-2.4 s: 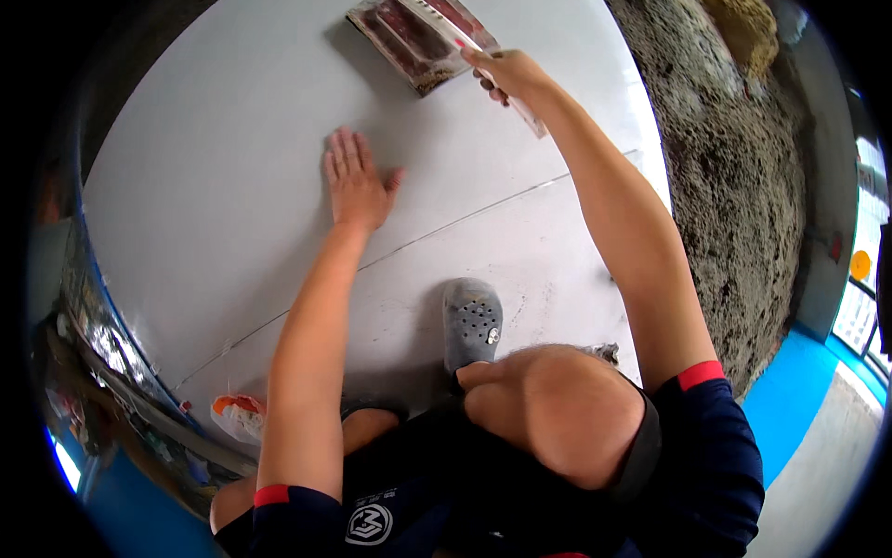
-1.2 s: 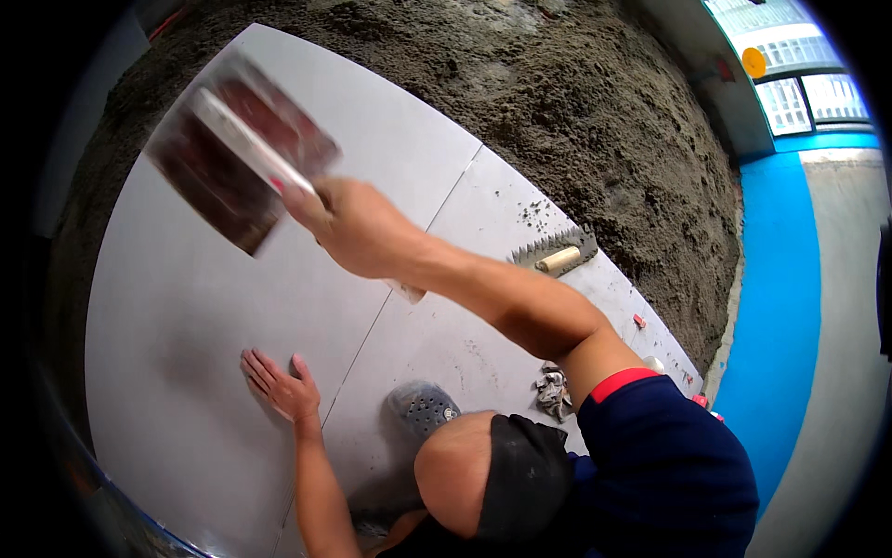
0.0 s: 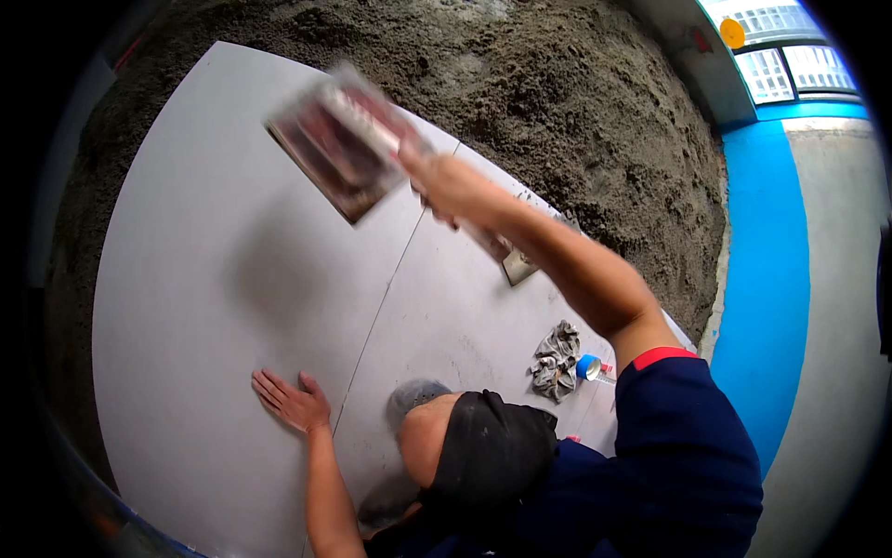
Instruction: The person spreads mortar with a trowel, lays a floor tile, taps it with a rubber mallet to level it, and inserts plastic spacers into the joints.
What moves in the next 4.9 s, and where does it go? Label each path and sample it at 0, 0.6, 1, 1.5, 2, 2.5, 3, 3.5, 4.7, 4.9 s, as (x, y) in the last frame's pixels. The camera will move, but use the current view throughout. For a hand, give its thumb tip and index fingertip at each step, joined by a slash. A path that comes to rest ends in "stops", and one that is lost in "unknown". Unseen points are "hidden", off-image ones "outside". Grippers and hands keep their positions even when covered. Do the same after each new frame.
red rubber tile beater with white handle: (357, 146) (334, 137) (318, 239) (279, 265) (194, 215) (126, 393) (162, 484) (279, 421) (209, 453) (84, 433)
left hand: (298, 373)/(262, 369) (300, 373)/(265, 368) (303, 371)/(265, 366) (260, 452)/(232, 434) (317, 479)/(265, 485) (321, 483)/(271, 490) (321, 480)/(266, 488) (315, 476)/(263, 486) (289, 479)/(261, 481) (246, 482)/(227, 494)
right hand: (400, 151)/(417, 194) (389, 140)/(397, 173) (354, 256)/(383, 267) (296, 258)/(336, 262) (298, 286)/(306, 257) (183, 418)/(216, 389) (198, 504)/(192, 455) (298, 421)/(313, 391) (213, 448)/(244, 437) (87, 460)/(137, 454)

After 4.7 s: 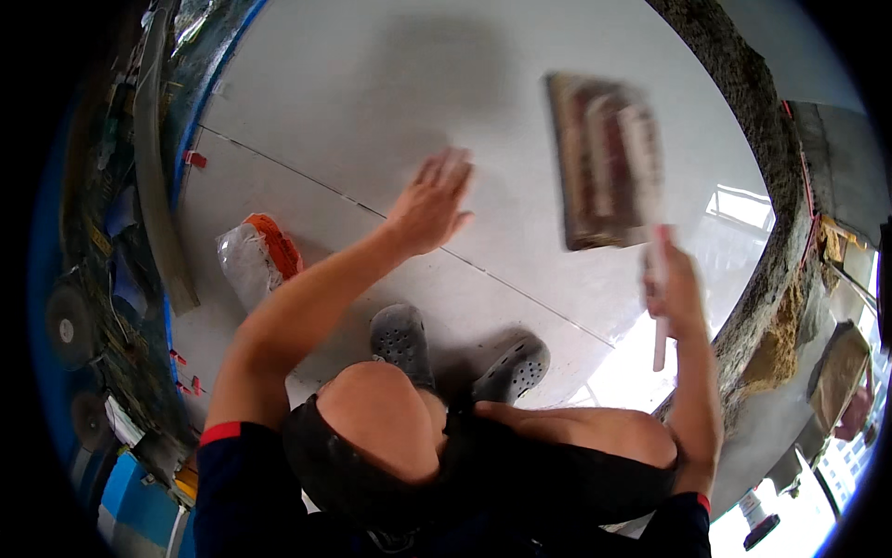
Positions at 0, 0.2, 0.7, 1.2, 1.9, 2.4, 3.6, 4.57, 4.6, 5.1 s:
red rubber tile beater with white handle: (612, 170) (818, 207) (714, 96) (669, 76) (588, 38) (707, 10) (749, 111) (577, 230) (583, 227) (663, 222)
left hand: (470, 213)/(471, 164) (451, 126)/(432, 79) (421, 64)/(376, 39) (415, 72)/(375, 49) (441, 66)/(396, 39) (446, 62)/(404, 37) (344, 134)/(307, 103) (348, 116)/(313, 86) (348, 116)/(313, 86) (343, 122)/(310, 90)
right hand: (665, 232)/(647, 264) (837, 292)/(791, 286) (773, 171)/(744, 198) (712, 106)/(700, 128) (607, 64)/(605, 107) (773, 77)/(752, 95) (798, 227)/(756, 232) (603, 284)/(596, 308) (605, 273)/(597, 302) (638, 301)/(626, 311)

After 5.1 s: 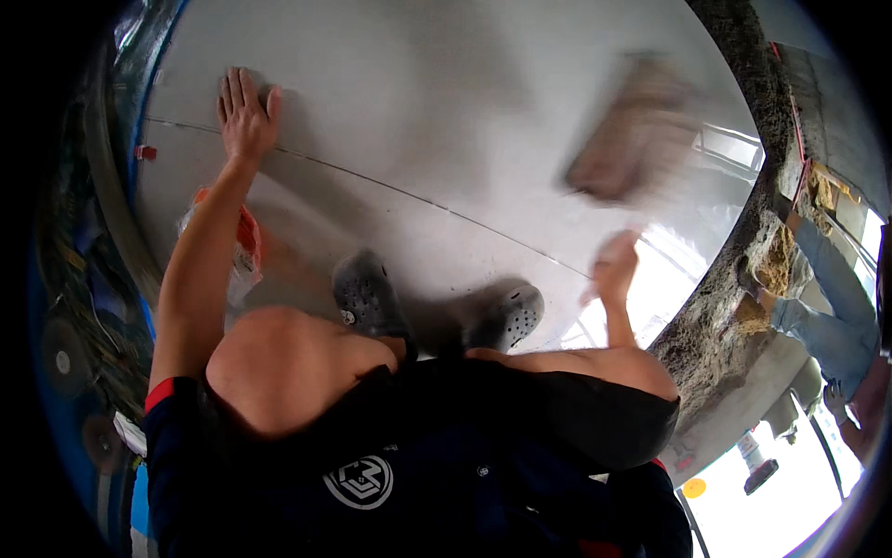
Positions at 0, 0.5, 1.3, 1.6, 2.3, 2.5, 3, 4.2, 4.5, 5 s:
red rubber tile beater with white handle: (634, 139) (530, 141) (628, 218) (720, 204) (645, 240) (644, 245) (713, 190) (719, 169) (815, 167) (757, 202)
left hand: (276, 89)/(239, 67) (296, 81)/(277, 42) (517, 238)/(550, 176) (503, 227)/(541, 171) (546, 164)/(563, 112) (602, 110)/(585, 66) (643, 94)/(618, 59) (643, 96)/(630, 59) (641, 88)/(625, 50) unknown
right hand: (614, 226)/(603, 238) (555, 187)/(544, 222) (636, 257)/(612, 273) (745, 276)/(712, 282) (652, 277)/(626, 285) (641, 289)/(618, 300) (734, 220)/(714, 230) (740, 192)/(722, 200) (830, 224)/(808, 222) (780, 253)/(752, 255)

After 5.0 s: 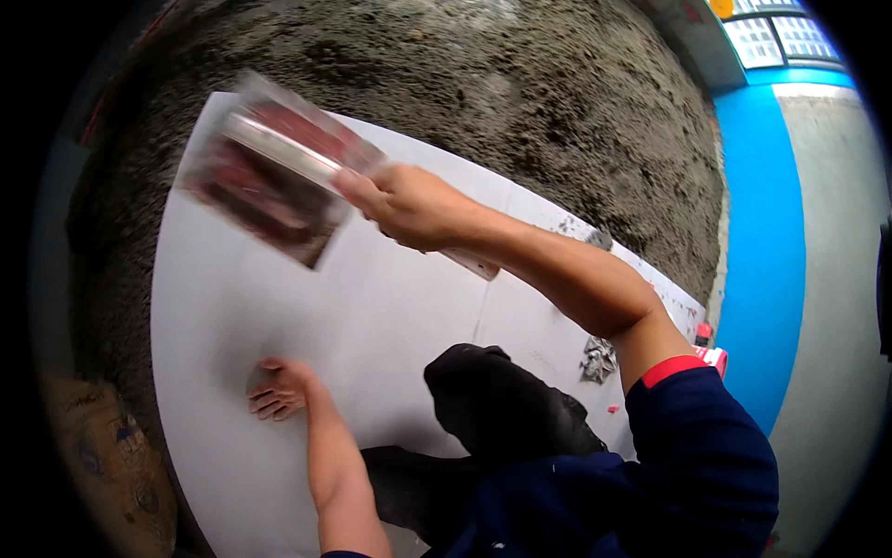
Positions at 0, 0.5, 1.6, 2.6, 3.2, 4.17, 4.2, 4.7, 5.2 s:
red rubber tile beater with white handle: (287, 170) (433, 224) (453, 252) stops
right hand: (342, 177)/(377, 220) (466, 232)/(475, 271) (482, 280)/(486, 296) (522, 191)/(517, 190) (520, 184)/(510, 179) (527, 178)/(521, 180) (533, 179)/(527, 180) (529, 177)/(522, 178) (490, 290)/(498, 305)

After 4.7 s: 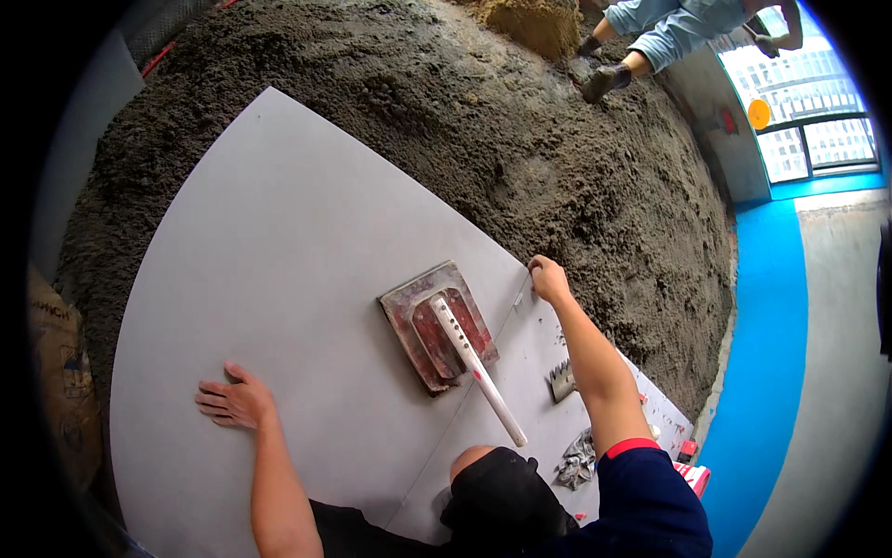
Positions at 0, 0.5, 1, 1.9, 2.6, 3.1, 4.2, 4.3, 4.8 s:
red rubber tile beater with white handle: (445, 331) (442, 333) (782, 57) (271, 266) (273, 288) (270, 289) (723, 197) (450, 292) (576, 356)
left hand: (227, 364)/(197, 384) (229, 358)/(196, 382) (257, 454)/(227, 470) (257, 449)/(228, 467) (251, 453)/(223, 471) (444, 397)/(440, 377) (302, 520)/(245, 514) (302, 517)/(243, 509) (293, 526)/(244, 522)
right hand: (539, 268)/(532, 268) (474, 375)/(479, 393) (766, 144)/(736, 142) (288, 293)/(310, 311) (295, 302)/(325, 326) (272, 310)/(303, 326) (660, 271)/(630, 270) (472, 346)/(474, 352) (592, 393)/(527, 403)

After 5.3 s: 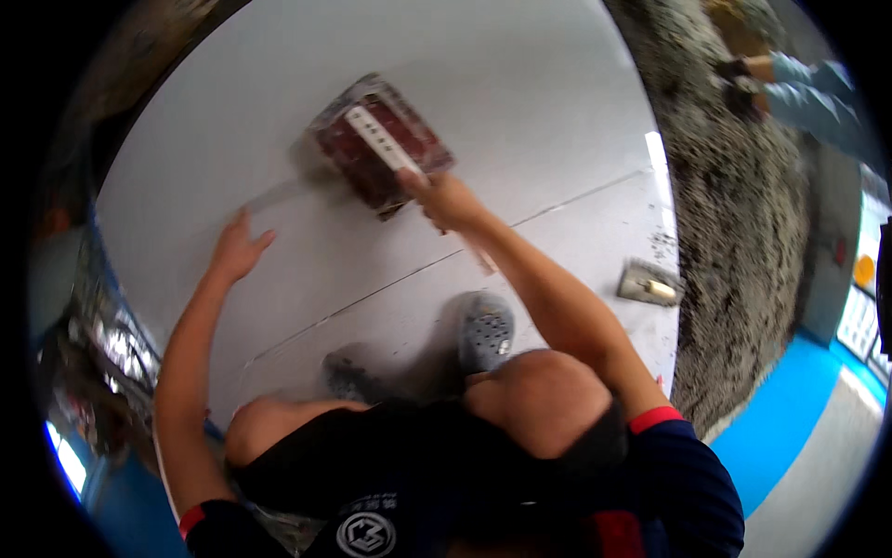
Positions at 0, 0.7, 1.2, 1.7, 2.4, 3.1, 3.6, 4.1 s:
red rubber tile beater with white handle: (386, 148) hidden (268, 84) (254, 232) hidden (212, 213) hidden (165, 201)
left hand: (272, 237)/(242, 208) (252, 294)/(222, 288) (249, 303)/(220, 299) (250, 301)/(220, 296) (269, 306)/(239, 307) (222, 298)/(203, 316) (167, 302)/(158, 325) (161, 301)/(152, 324)
right hand: (402, 170)/(417, 205) (815, 57)/(748, 65) (354, 72)/(384, 77) (284, 236)/(325, 236) unknown

